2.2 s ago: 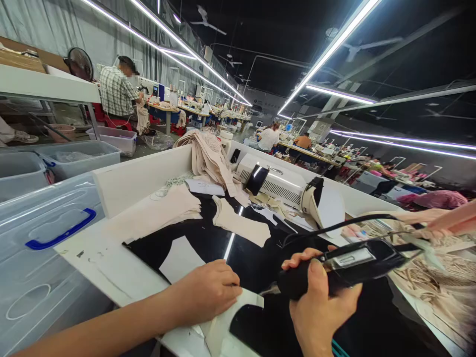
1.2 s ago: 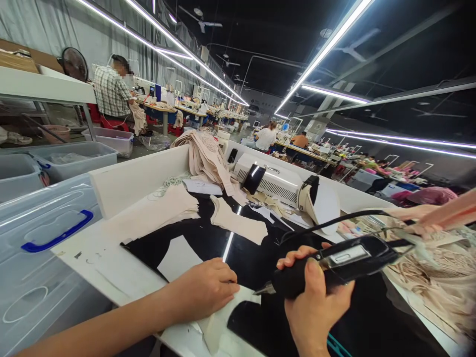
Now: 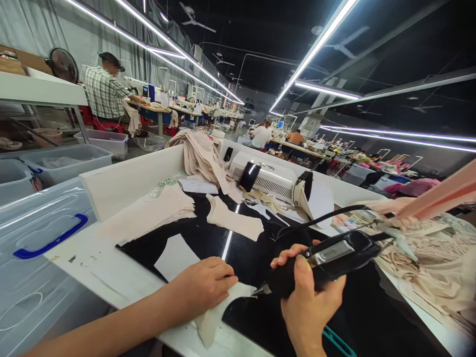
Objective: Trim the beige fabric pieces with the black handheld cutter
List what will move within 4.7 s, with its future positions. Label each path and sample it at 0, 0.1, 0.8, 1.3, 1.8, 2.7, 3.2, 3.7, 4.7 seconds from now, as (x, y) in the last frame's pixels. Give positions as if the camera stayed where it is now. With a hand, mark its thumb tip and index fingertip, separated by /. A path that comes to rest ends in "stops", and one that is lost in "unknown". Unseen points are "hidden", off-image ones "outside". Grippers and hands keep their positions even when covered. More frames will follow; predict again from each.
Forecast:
black handheld cutter: (324, 263) (325, 266) (326, 286) (327, 288) (326, 290) (313, 264) (301, 253) (294, 244) (283, 237)
beige fabric piece: (220, 309) (220, 309) (230, 291) (229, 290) (228, 288) (228, 287) stops
left hand: (228, 288)/(238, 286) (216, 284)/(235, 281) (213, 277)/(224, 287) (217, 281)/(224, 289) outside/(239, 302) outside/(241, 305) outside/(241, 306) outside/(242, 307) (213, 348)/(238, 304)
right hand: (296, 251)/(317, 245) (297, 254)/(320, 248) (290, 267)/(317, 264) (289, 271)/(315, 267) (290, 272)/(317, 267) (281, 252)/(308, 246) (275, 242)/(295, 237) (270, 234)/(289, 231) (264, 228)/(276, 226)

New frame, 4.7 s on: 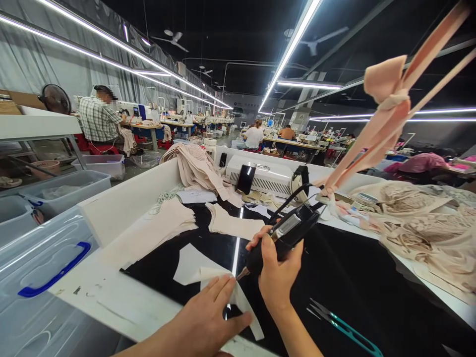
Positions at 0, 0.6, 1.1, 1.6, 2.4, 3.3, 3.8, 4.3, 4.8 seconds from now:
black handheld cutter: (283, 238) (286, 242) (293, 232) (324, 271) (324, 276) (329, 278) (322, 266) (306, 258) (298, 252)
beige fabric piece: (237, 296) (237, 296) (234, 288) (234, 289) (232, 283) (230, 284) (230, 286) stops
white paper pattern template: (191, 265) (191, 265) (194, 263) (176, 292) stops
left hand: outside/(252, 314) outside/(253, 315) (197, 293)/(218, 298) (224, 311)/(224, 323) (243, 317)/(247, 324) (239, 318)/(245, 323) (238, 319)/(246, 323) (237, 317)/(246, 322) (238, 327)/(247, 322)
right hand: (263, 231)/(275, 228) (267, 235)/(280, 229) (275, 227)/(286, 227) (300, 263)/(314, 252) (294, 270)/(308, 257) (292, 271)/(310, 256) (290, 261)/(307, 246) (277, 256)/(297, 241) (269, 248)/(288, 236)

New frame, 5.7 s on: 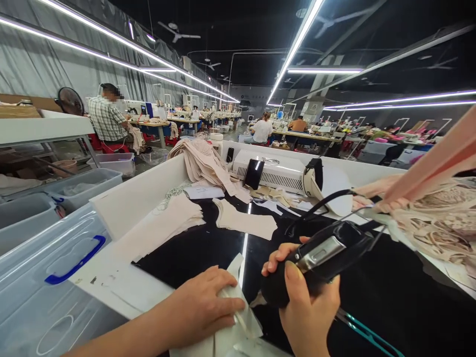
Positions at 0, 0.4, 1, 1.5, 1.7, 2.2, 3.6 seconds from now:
black handheld cutter: (315, 260) (308, 251) (296, 245) (302, 253) (302, 253) (305, 254) (286, 236)
beige fabric piece: (237, 315) (238, 315) (240, 314) (230, 325) (234, 320) (234, 321) (231, 317)
left hand: (233, 321)/(243, 309) (233, 322)/(243, 308) (236, 335)/(244, 308) (238, 295)/(243, 300) (234, 286)/(240, 291) (231, 324)/(240, 302) (232, 328)/(240, 304)
right hand: (284, 255)/(301, 243) (281, 247)/(297, 239) (270, 239)/(284, 234) (274, 248)/(290, 239) (275, 248)/(292, 239) (276, 251)/(294, 240) (263, 229)/(277, 225)

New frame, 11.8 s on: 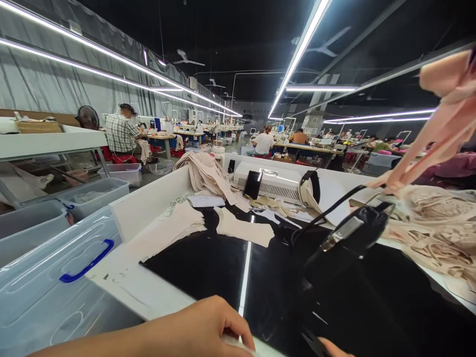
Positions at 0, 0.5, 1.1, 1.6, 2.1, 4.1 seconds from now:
beige fabric piece: (249, 348) (245, 268) (242, 223) (240, 228) stops

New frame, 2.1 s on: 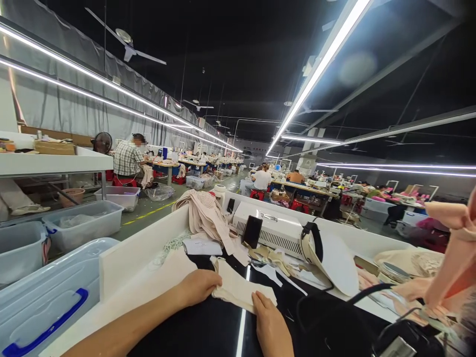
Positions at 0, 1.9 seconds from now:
left hand: (215, 287)/(222, 292) (194, 340)/(182, 343)
right hand: (267, 314)/(252, 295) (219, 336)/(207, 352)

